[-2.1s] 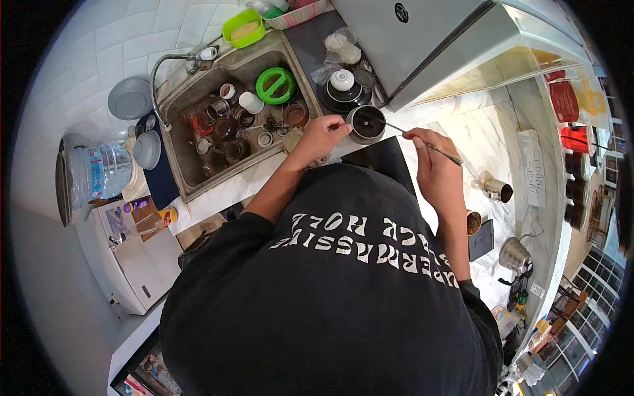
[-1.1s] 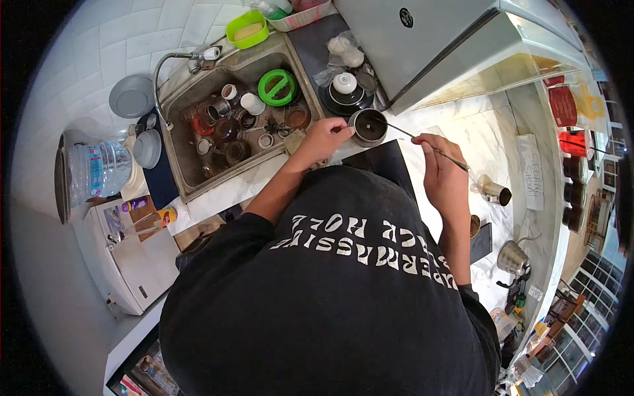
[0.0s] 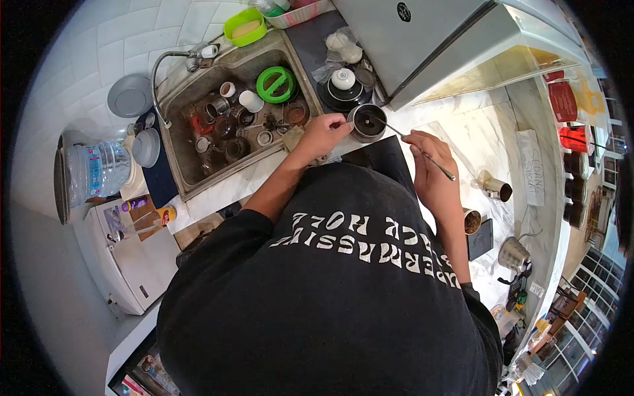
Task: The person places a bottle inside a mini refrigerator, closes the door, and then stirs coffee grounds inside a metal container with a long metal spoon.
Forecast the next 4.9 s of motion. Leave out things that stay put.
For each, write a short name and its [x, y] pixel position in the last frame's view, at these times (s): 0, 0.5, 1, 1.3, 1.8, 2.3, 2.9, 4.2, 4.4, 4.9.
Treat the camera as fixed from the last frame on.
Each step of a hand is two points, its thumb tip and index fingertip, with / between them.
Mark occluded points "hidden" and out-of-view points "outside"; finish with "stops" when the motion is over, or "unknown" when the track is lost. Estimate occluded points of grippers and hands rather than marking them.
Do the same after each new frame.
long metal spoon: [414, 145] [419, 142] [418, 147] [422, 141] [426, 144] [424, 148] [426, 150] [425, 150] [429, 157] [422, 157]
right hand: [412, 147]/[410, 141] [420, 146]/[418, 141] [418, 153]/[415, 146] [422, 146]/[418, 139] [430, 150]/[426, 143] [425, 153]/[422, 148] [426, 154]/[424, 148] [424, 155]/[421, 149] [430, 160]/[425, 154] [423, 158]/[420, 152]

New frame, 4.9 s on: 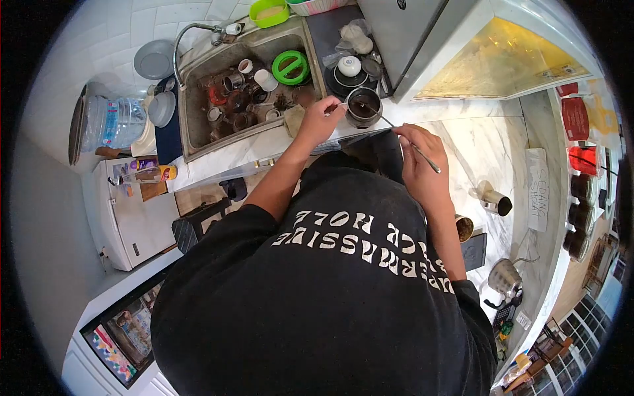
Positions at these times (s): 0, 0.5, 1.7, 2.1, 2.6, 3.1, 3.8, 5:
long metal spoon: [403, 136] [403, 130] [407, 130] [407, 127] [405, 121] [402, 117] [392, 125] [402, 127]
right hand: [404, 137]/[401, 131] [404, 134]/[401, 128] [405, 132]/[402, 128] [408, 129]/[404, 125] [405, 124]/[401, 120] [402, 120]/[398, 113] [394, 128]/[390, 121] [404, 136]/[400, 125]

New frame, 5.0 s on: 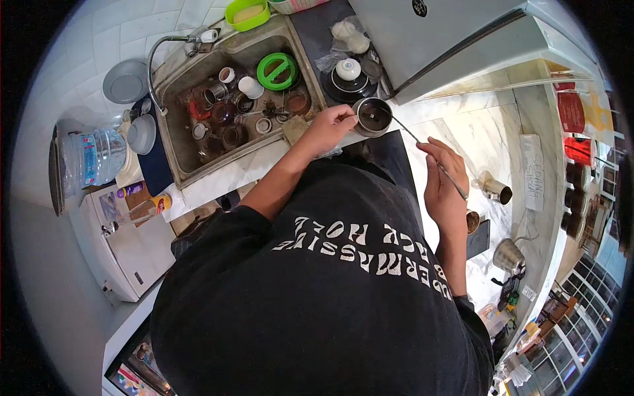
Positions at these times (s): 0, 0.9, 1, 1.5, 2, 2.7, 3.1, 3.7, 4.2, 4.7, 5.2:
right hand: [429, 158]/[424, 147] [426, 155]/[423, 145] [424, 158]/[421, 148] [419, 150]/[416, 143] [422, 148]/[419, 141] [428, 153]/[424, 146] [429, 153]/[425, 145] [424, 148]/[418, 141] [426, 145]/[421, 139] [429, 144]/[425, 139] [431, 145]/[427, 140]

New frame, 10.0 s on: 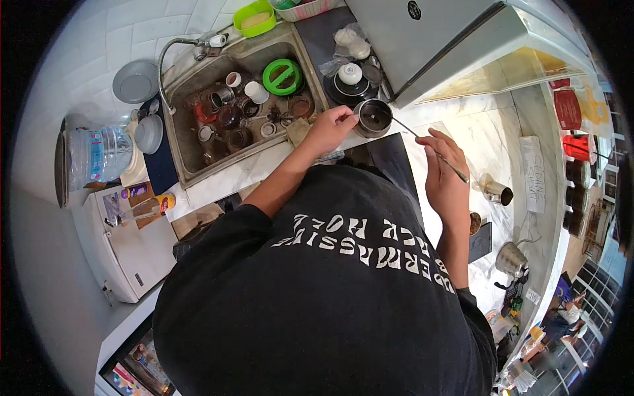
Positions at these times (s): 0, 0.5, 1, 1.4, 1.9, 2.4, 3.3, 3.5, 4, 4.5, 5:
long metal spoon: [426, 144] [427, 148] [424, 146] [428, 148] [428, 143] [427, 149] [411, 154] [415, 148] [414, 153] [407, 153] [408, 146]
right hand: [427, 147]/[423, 141] [429, 152]/[424, 145] [425, 149]/[423, 143] [428, 152]/[425, 145] [428, 149]/[426, 144] [430, 155]/[426, 148] [412, 157]/[409, 149] [414, 153]/[411, 146] [413, 157]/[412, 151] [407, 156]/[405, 149] [408, 149]/[404, 143]

